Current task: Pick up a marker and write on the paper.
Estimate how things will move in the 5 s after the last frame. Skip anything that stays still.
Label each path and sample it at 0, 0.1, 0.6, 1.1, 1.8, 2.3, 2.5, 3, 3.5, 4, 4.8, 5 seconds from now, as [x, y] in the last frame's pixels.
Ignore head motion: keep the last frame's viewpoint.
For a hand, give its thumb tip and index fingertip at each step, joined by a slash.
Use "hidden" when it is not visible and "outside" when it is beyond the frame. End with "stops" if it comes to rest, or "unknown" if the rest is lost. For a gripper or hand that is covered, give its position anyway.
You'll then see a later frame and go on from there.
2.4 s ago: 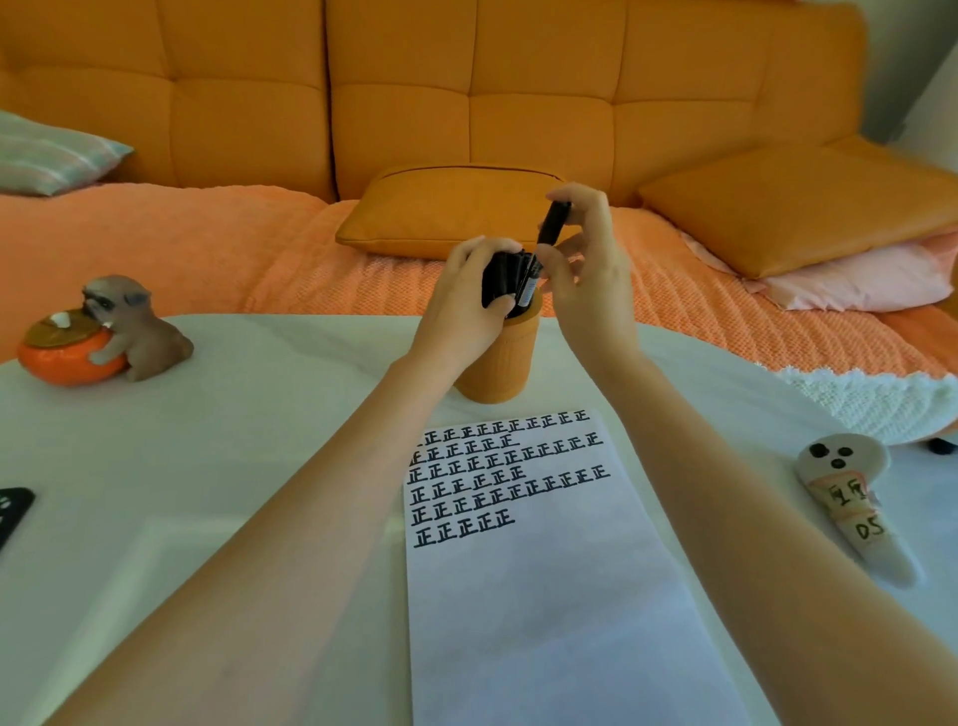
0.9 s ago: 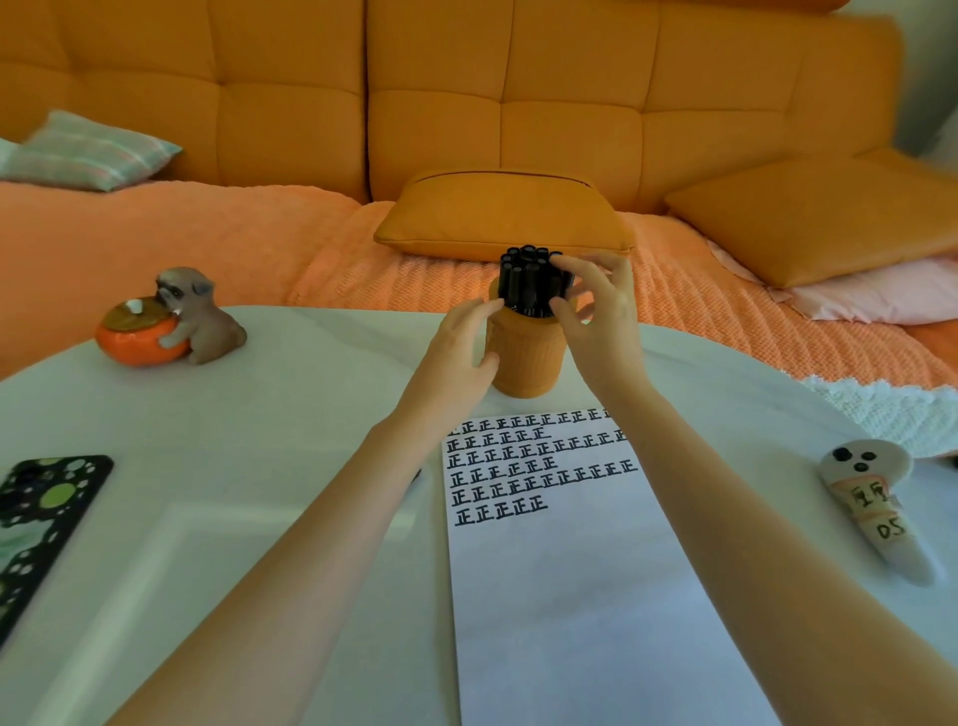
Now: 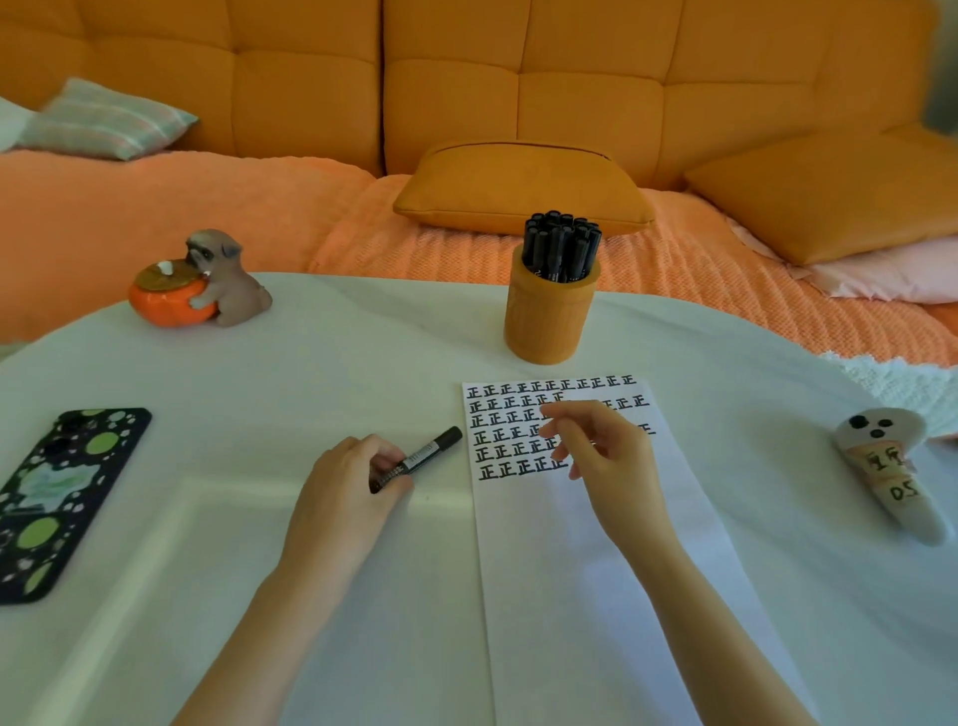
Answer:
black marker: [418, 458] [419, 443] [506, 441] [529, 438] [637, 409] [648, 427] [643, 432] [638, 432] [642, 431] stops
black marker cap: [383, 479] [383, 472] [453, 469] [475, 471] [473, 468] [487, 516] stops
left hand: [405, 469]/[405, 457] [415, 456]/[415, 445] [488, 453]/[490, 468] [511, 453]/[512, 479] [492, 459]/[512, 453] [515, 530]/[522, 517] stops
right hand: [566, 425]/[542, 411] [552, 426]/[533, 416] [519, 416]/[512, 442] [525, 416]/[527, 437] [615, 390]/[592, 382] [601, 413]/[616, 447] [600, 419]/[615, 451] [594, 419]/[604, 454] [601, 420]/[611, 454] [600, 425]/[612, 454] [605, 424]/[618, 450] [606, 425]/[620, 450]

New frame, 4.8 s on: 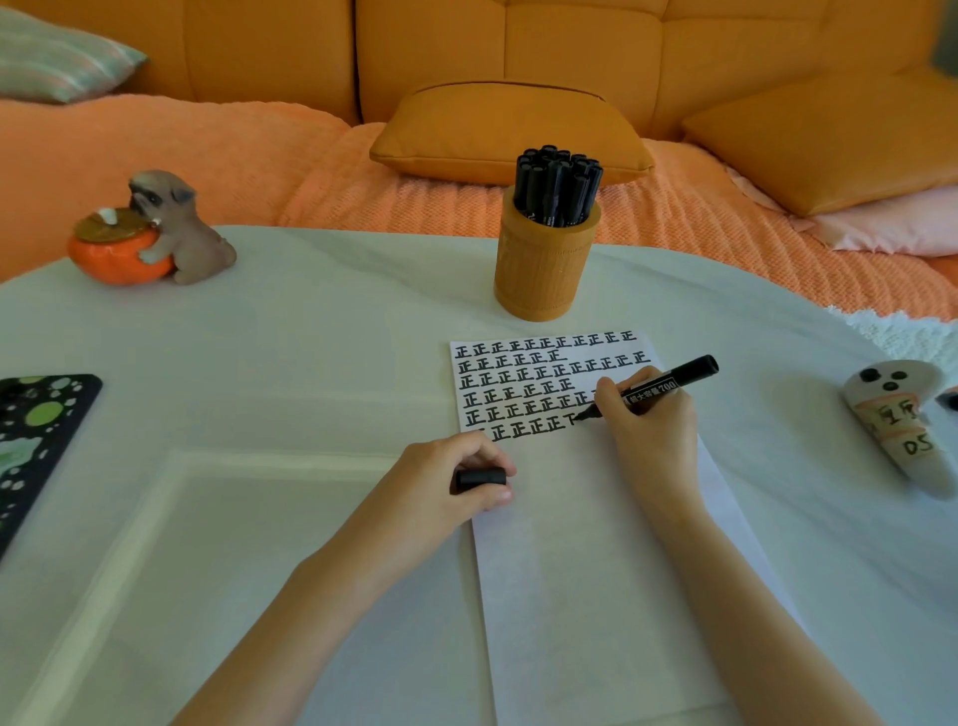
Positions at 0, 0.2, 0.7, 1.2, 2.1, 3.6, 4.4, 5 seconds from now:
black marker: [647, 389] [649, 389] [641, 391] [646, 392] [653, 389] [572, 411] [506, 373] [550, 300]
black marker cap: [481, 477] [481, 478] [481, 477] [481, 477] [480, 477] [496, 435] [443, 386] [546, 259]
left hand: [513, 491]/[518, 476] [512, 491]/[516, 476] [512, 490]/[518, 473] [513, 491]/[517, 475] [513, 491]/[517, 474] [530, 441]/[505, 431] [482, 379]/[476, 377] [583, 266]/[559, 276]
right hand: [606, 382]/[620, 409] [607, 383]/[622, 408] [596, 382]/[610, 420] [602, 389]/[614, 414] [610, 389]/[624, 410] [547, 384]/[571, 422] [532, 354]/[531, 441] [549, 307]/[539, 231]

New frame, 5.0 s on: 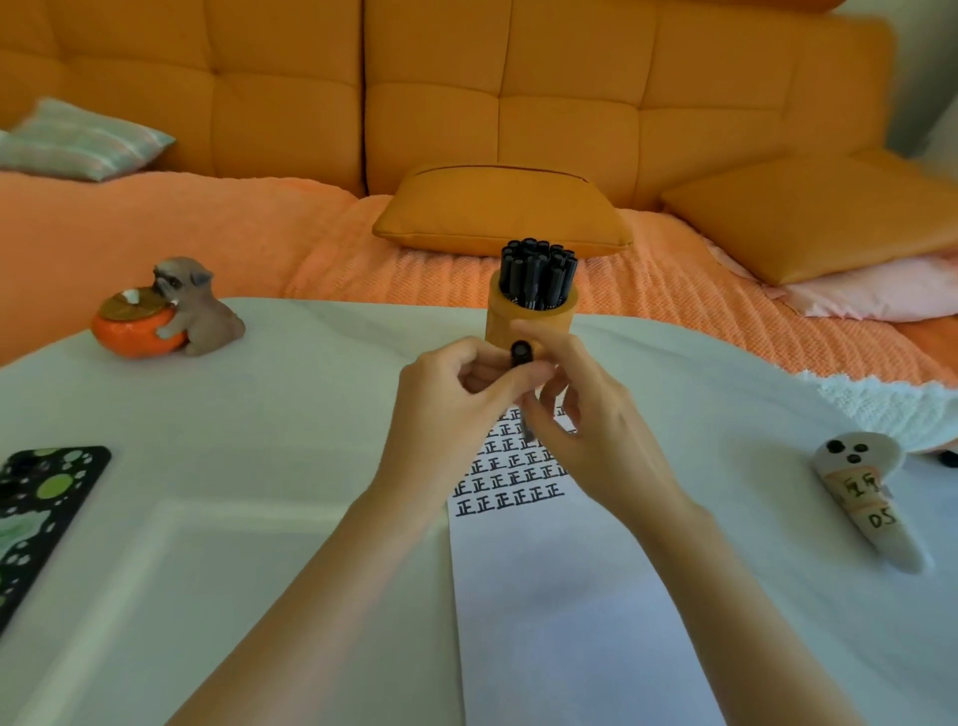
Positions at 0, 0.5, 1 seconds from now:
black marker: [525, 389] [631, 177] [572, 193]
black marker cap: [521, 353] [676, 142] [590, 154]
left hand: [552, 363]/[532, 370] [530, 297]/[520, 260] [533, 295]/[529, 251]
right hand: [526, 392]/[515, 328] [646, 169]/[692, 120] [580, 180]/[592, 124]

